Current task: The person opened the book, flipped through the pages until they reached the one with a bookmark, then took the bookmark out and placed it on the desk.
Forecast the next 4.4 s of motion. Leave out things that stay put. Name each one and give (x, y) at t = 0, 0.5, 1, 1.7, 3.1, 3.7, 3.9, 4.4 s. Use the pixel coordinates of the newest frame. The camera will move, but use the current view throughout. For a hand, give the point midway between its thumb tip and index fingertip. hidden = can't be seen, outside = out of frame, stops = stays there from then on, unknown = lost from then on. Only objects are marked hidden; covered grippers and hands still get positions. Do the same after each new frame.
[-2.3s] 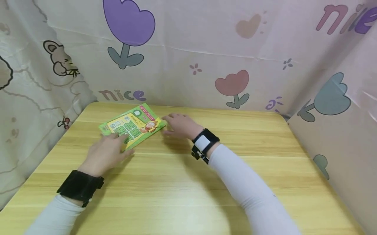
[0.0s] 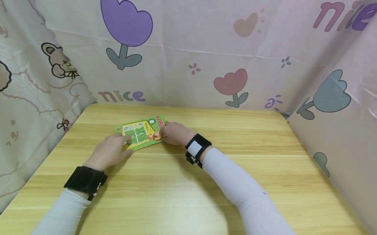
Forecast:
green paperback book: (141, 133) (151, 136) (158, 139) (167, 143) (172, 149) (182, 150) (187, 151) (192, 151)
left hand: (126, 149) (131, 150) (137, 151) (143, 150) (148, 150) (166, 151) (171, 150) (176, 153)
right hand: (156, 139) (164, 147) (169, 155) (174, 163) (185, 148) (197, 158) (201, 159) (207, 160)

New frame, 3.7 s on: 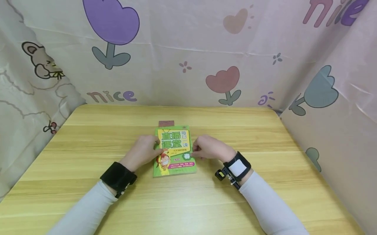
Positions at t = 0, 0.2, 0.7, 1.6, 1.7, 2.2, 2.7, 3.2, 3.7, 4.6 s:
green paperback book: (174, 150) (179, 151) (184, 151) (188, 151) stops
left hand: (157, 151) (163, 151) (168, 154) (172, 158) (173, 158) (175, 159) (176, 159) (176, 154) (175, 145) (172, 132)
right hand: (189, 158) (194, 159) (199, 160) (203, 156) (204, 156) (205, 155) (206, 153) (205, 150) (201, 138) (186, 139)

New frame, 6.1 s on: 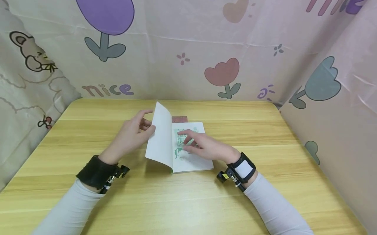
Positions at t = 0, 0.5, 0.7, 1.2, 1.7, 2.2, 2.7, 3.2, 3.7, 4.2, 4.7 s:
left hand: (149, 119) (143, 127) (144, 134) (149, 145) (152, 151) stops
right hand: (176, 142) (184, 139) (187, 138) (193, 139) (198, 137) (201, 136) (196, 127) (191, 125) (189, 125) (192, 124) (193, 124)

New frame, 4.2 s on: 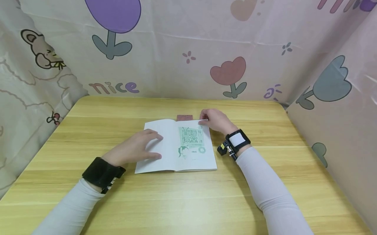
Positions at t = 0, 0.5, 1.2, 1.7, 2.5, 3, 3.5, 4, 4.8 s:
left hand: (156, 149) (157, 149) (158, 150) (158, 150) (158, 150) (161, 150) (161, 150) (160, 153) (155, 139)
right hand: (196, 123) (198, 123) (199, 122) (201, 121) (203, 122) (206, 124) (206, 120) (202, 114) (185, 124)

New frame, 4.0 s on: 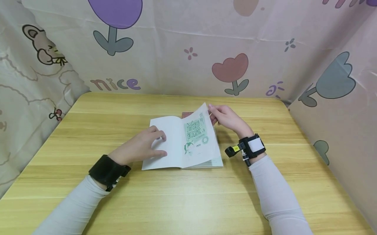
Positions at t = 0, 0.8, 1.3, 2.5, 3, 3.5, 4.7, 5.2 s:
left hand: (161, 150) (156, 136) (153, 133) (154, 133) (147, 137) (148, 130) (159, 142) (159, 142)
right hand: (204, 112) (187, 121) (178, 130) (177, 137) (175, 139) (175, 140) (175, 138) (190, 126)

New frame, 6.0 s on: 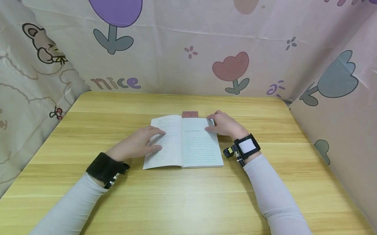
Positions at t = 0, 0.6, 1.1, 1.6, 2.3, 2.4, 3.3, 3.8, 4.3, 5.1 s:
right hand: (203, 124) (203, 123) (204, 121) (204, 121) (202, 117) (201, 117) (198, 112) (197, 113) (191, 116) (183, 123)

